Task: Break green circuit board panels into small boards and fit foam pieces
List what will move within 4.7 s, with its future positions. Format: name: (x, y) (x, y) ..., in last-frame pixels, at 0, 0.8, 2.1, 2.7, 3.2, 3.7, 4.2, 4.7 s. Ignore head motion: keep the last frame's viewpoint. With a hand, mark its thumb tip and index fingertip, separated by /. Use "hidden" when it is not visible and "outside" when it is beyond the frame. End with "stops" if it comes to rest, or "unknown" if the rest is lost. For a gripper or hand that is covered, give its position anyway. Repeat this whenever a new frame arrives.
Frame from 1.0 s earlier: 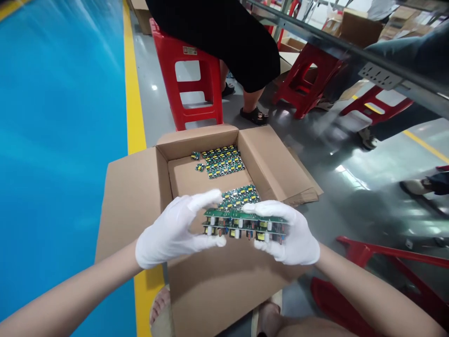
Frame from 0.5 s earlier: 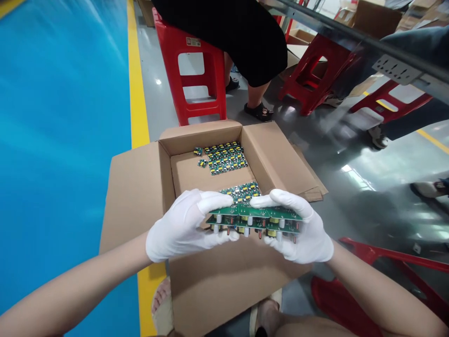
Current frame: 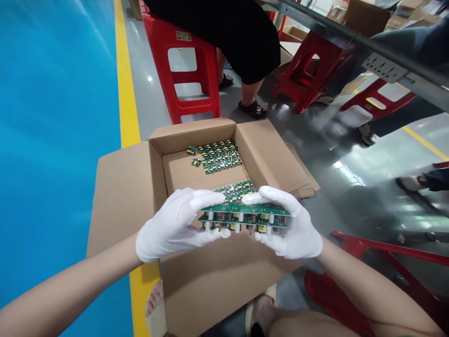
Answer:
short stack of green circuit boards: (244, 218) (240, 220) (237, 235) (237, 235) (272, 297) (277, 310) (275, 307) (255, 247)
left hand: (226, 228)/(224, 200) (223, 225)/(224, 200) (221, 244)/(221, 211) (219, 244)/(218, 213) (279, 336)/(283, 270) (280, 321)/(276, 262) (278, 323)/(274, 267) (265, 286)/(251, 262)
right hand: (255, 238)/(264, 191) (254, 243)/(260, 194) (252, 276)/(256, 206) (252, 280)/(256, 207) outside/(253, 292) (321, 330)/(267, 296) (316, 323)/(264, 292) (303, 267)/(247, 219)

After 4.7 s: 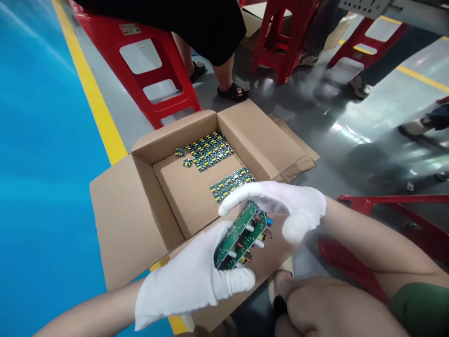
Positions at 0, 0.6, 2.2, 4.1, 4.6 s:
short stack of green circuit boards: (243, 238) (233, 222) (225, 199) (240, 219) (214, 233)
left hand: (259, 273)/(248, 250) (236, 242)/(230, 225) (213, 211)/(209, 205) (254, 230)/(251, 227) (252, 246)/(235, 218)
right hand: (284, 250)/(227, 212) (236, 216)/(216, 176) (231, 195)/(224, 176) (439, 220)/(436, 142) (236, 220)/(229, 177)

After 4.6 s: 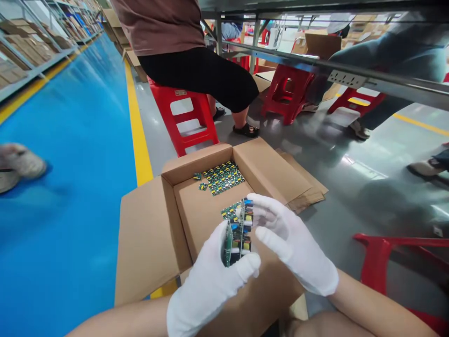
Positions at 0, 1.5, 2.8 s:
short stack of green circuit boards: (237, 238) (240, 258) (239, 249)
left hand: (265, 248)/(250, 233) (266, 277)/(250, 257) (258, 260)/(248, 248)
right hand: (254, 226)/(248, 197) (256, 231)/(250, 214) (269, 238)/(255, 228)

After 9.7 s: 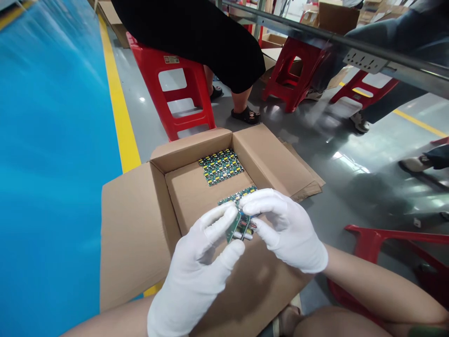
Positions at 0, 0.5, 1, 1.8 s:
small green circuit board: (234, 225) (237, 223) (239, 234) (242, 244)
small green circuit board: (246, 227) (249, 225) (254, 232) (260, 243)
left hand: (237, 242)/(240, 211) (240, 237)/(241, 209) (244, 243)/(241, 216) (249, 255)/(243, 226)

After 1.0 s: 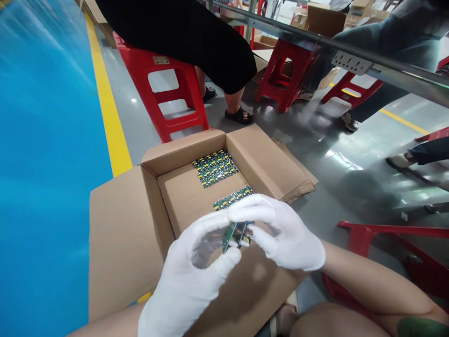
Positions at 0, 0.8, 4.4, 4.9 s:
small green circuit board: (229, 238) (232, 248) hidden hidden
small green circuit board: (243, 236) (249, 247) hidden hidden
long green circuit board panel strips: (218, 174) (218, 174) (215, 187) (216, 181)
left hand: (235, 246)/(232, 219) (240, 259)/(232, 230) (201, 197)/(197, 191) (200, 191)/(196, 186)
right hand: (251, 225)/(231, 222) (252, 232)/(228, 233) (230, 187)/(230, 177) (229, 177)/(230, 171)

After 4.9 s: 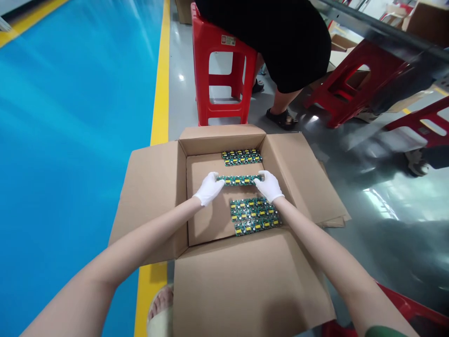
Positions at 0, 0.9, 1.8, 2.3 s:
long green circuit board panel strips: (240, 180) (243, 176) (373, 228) (377, 232)
right hand: (255, 181)/(257, 174) (260, 172)/(261, 174) (409, 237)/outside (406, 242)/outside

